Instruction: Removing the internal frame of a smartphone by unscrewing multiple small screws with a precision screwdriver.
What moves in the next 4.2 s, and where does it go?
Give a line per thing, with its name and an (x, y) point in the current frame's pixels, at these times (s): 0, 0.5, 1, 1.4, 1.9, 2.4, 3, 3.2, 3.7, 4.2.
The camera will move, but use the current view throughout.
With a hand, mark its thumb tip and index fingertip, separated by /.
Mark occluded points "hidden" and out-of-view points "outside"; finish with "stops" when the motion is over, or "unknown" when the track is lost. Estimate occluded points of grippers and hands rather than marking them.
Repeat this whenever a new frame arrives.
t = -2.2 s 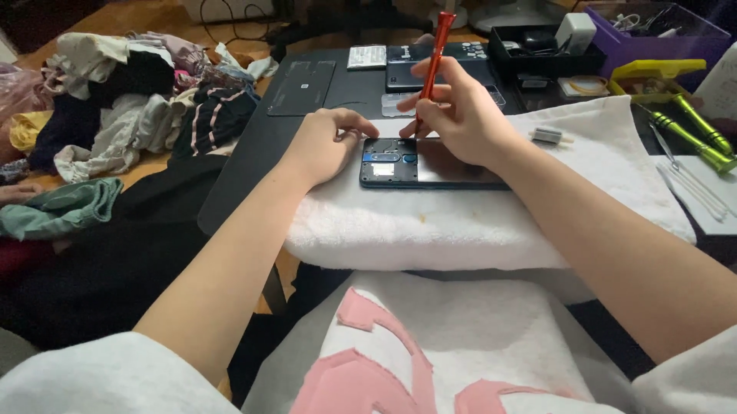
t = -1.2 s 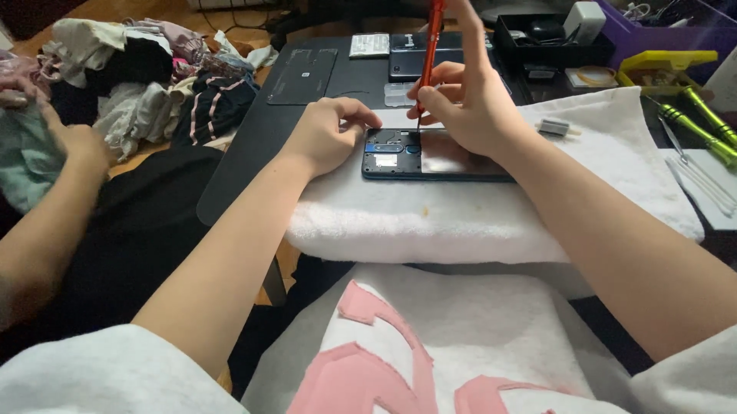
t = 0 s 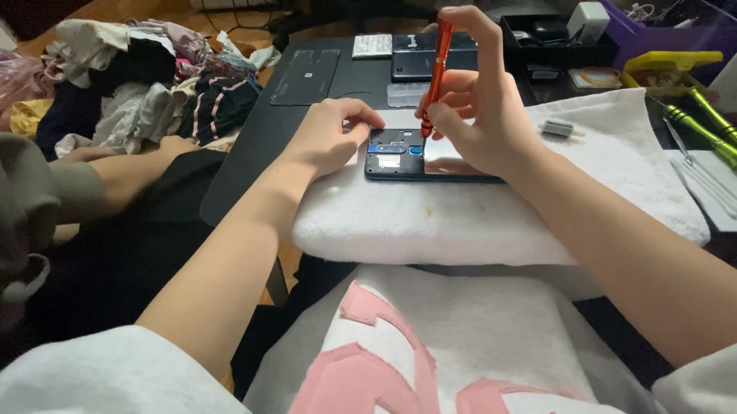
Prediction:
red precision screwdriver: (435, 83) (437, 82) (437, 88) (438, 86) (421, 89) (424, 86) (416, 84) (410, 87) (426, 82) (429, 80)
right hand: (447, 112)/(451, 19) (440, 101)/(453, 22) (438, 107)/(453, 18) (416, 107)/(452, 19) (388, 103)/(414, 11) (410, 102)/(429, 13) (393, 122)/(418, 12) (389, 131)/(400, 17) (420, 110)/(435, 9) (404, 112)/(433, 11)

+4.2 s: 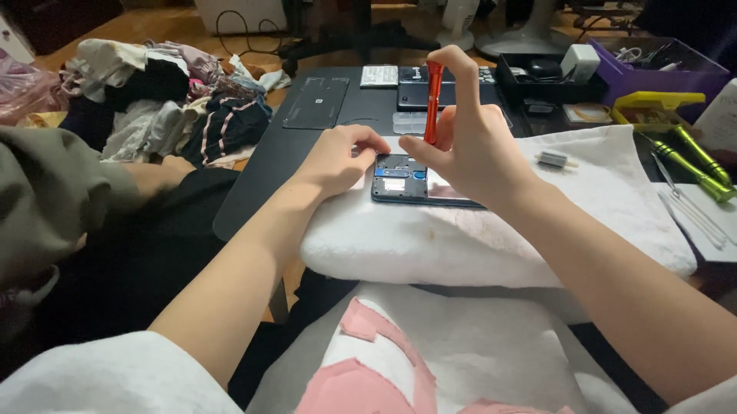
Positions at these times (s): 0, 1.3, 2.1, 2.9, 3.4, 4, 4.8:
right hand: (408, 143)/(437, 59) (418, 142)/(443, 55) (410, 152)/(441, 58) (405, 152)/(443, 57) (432, 147)/(444, 65) (417, 145)/(464, 62) (426, 145)/(449, 55)

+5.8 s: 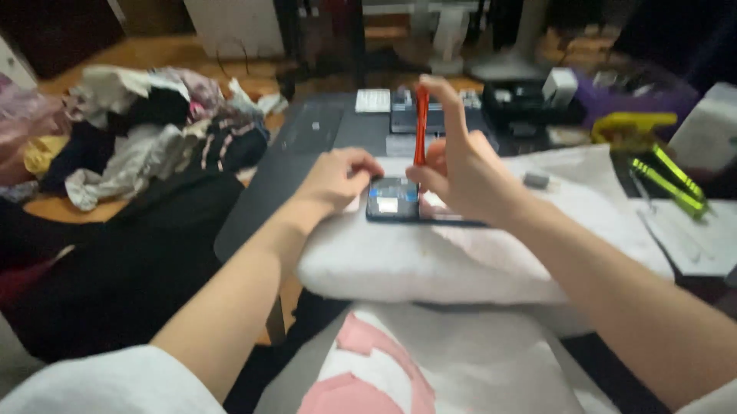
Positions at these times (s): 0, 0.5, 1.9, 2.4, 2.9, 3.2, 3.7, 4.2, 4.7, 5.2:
left hand: (362, 177)/(381, 174) (364, 178)/(380, 177) (413, 173)/(428, 160) (422, 176)/(423, 158) (412, 184)/(428, 164) (421, 186)/(424, 167) (414, 179)/(427, 162) (409, 184)/(427, 159) (426, 182)/(424, 161) (414, 183)/(424, 155)
right hand: (417, 172)/(432, 78) (395, 179)/(425, 90) (426, 119)/(414, 93) (431, 118)/(430, 87) (420, 135)/(432, 85) (425, 132)/(435, 84) stops

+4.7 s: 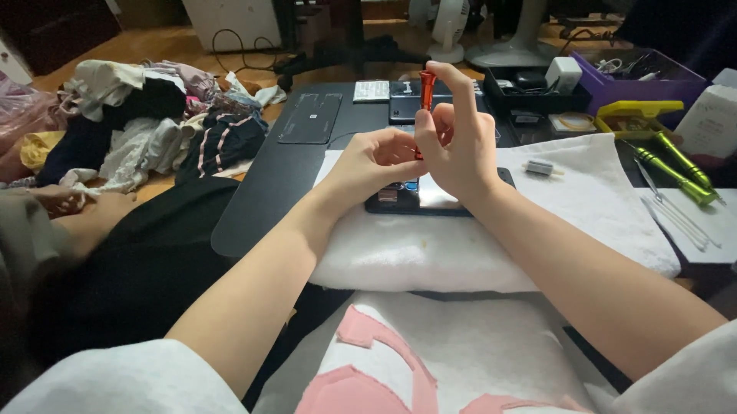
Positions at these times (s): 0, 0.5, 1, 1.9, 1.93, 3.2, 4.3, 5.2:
left hand: (428, 169)/(426, 148) (416, 171)/(425, 141) (419, 171)/(430, 150) (427, 181)/(426, 148) (422, 179)/(425, 146) (401, 186)/(413, 179) stops
right hand: (429, 116)/(435, 63) (430, 113)/(439, 62) (430, 113)/(437, 62) (423, 119)/(445, 64) (426, 119)/(449, 64) (429, 120)/(459, 70) (422, 146)/(443, 64) (433, 150)/(459, 68)

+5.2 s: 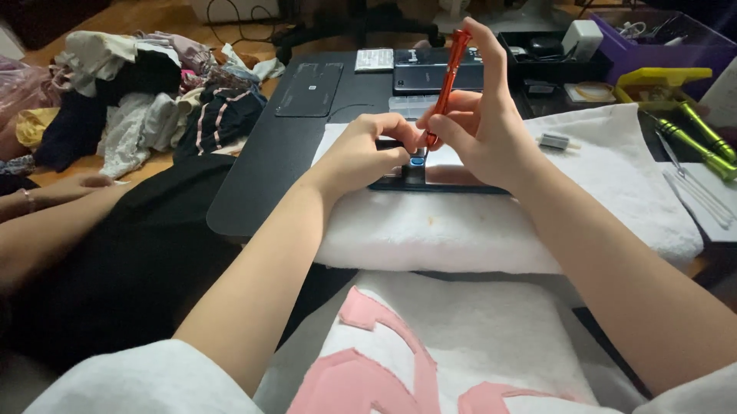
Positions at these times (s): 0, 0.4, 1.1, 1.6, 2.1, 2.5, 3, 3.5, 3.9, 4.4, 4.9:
red precision screwdriver: (444, 95) (442, 96) (458, 95) (454, 98) (455, 99) (462, 99) (479, 98) (461, 122) (498, 130) stops
small gray magnet with pale tip: (556, 141) (556, 141) (556, 141) (556, 141) (556, 141) (556, 141) (556, 141) (556, 141) (553, 143) (551, 145) (433, 157)
left hand: (406, 158)/(417, 154) (406, 160)/(418, 147) (405, 159)/(419, 149) (409, 165)/(420, 156) (408, 164)/(417, 159) (406, 165)/(416, 165) (411, 167)/(420, 168) (418, 164)/(427, 176) (397, 156)/(422, 143) (386, 160)/(421, 140) (387, 157)/(420, 137)
right hand: (440, 123)/(470, 29) (409, 133)/(467, 34) (456, 124)/(495, 28) (449, 127)/(485, 34) (448, 126)/(489, 37) (456, 124)/(497, 35) (471, 120)/(516, 30) (463, 133)/(451, 98) (493, 109)/(492, 71) (579, 153)/(579, 149) (450, 169)/(450, 172)

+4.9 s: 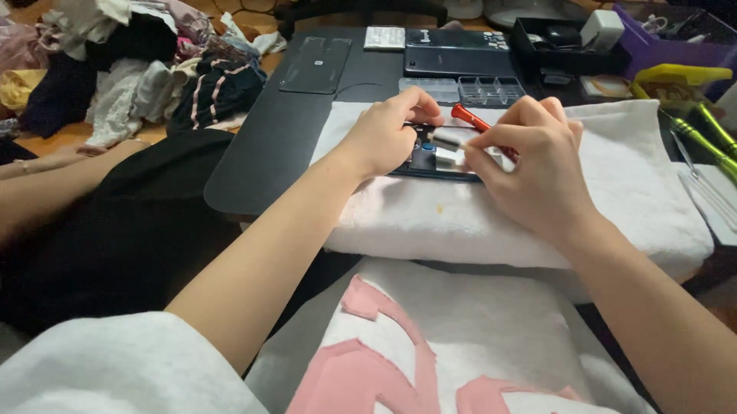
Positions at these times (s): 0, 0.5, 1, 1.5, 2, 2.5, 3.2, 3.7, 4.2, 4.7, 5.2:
red precision screwdriver: (486, 128) (486, 128) (486, 128) (486, 128) (486, 128) (486, 128) (537, 118) (567, 37) (455, 60) (460, 71) (445, 73)
small gray magnet with pale tip: (449, 139) (456, 129) (468, 119) (468, 117) (575, 98) (570, 122) stops
left hand: (398, 138)/(435, 118) (402, 139)/(438, 120) (448, 138)/(455, 127) (454, 121)/(455, 123) (463, 97)/(455, 98) (470, 87)/(468, 92) (409, 79)/(413, 78) (403, 110)/(407, 108) (401, 113)/(410, 113) (400, 114)/(408, 115) (388, 112)/(409, 111)
right hand: (465, 154)/(465, 156) (472, 143)/(475, 141) (490, 125)/(484, 132) (481, 127)/(480, 134) (587, 109)/(591, 108) (588, 120)/(588, 96) (559, 137)/(536, 121) (534, 73)/(530, 66) (437, 92)/(433, 82) (436, 100)/(435, 88) (430, 101)/(420, 78)

